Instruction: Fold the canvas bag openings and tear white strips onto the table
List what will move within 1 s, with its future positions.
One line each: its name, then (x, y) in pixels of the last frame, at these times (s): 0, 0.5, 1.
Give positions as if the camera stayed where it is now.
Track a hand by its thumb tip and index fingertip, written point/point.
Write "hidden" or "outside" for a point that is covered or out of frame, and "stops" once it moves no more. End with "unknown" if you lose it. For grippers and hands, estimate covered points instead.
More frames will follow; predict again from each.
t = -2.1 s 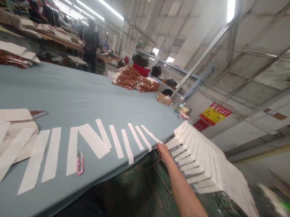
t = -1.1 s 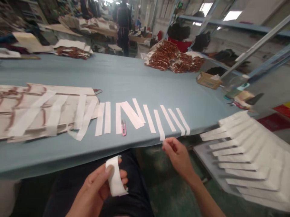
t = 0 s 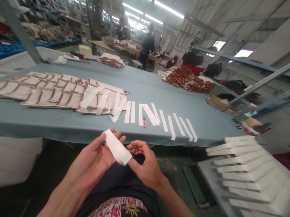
bundle of white fabric strips: (117, 148) (119, 154) (126, 158)
left hand: (106, 136)/(112, 130) (114, 143)/(121, 137) (127, 145)/(132, 147)
right hand: (127, 158)/(130, 145) (125, 157)/(122, 157) (134, 149)/(132, 150)

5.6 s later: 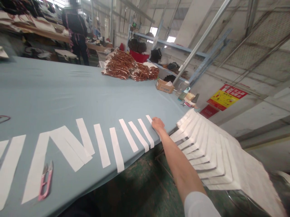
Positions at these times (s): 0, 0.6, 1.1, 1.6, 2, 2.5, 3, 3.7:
white fabric strip: (151, 122) (152, 132) stops
right hand: (150, 120)/(152, 119) (153, 119)/(155, 118) outside unknown

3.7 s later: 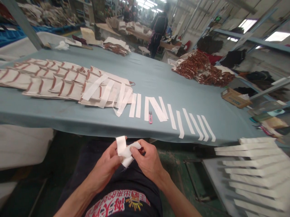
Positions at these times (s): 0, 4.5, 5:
white fabric strip: (132, 150) (175, 99) (178, 98)
right hand: (132, 148)/(132, 152) (180, 96)/(181, 96) (191, 97)/(194, 97)

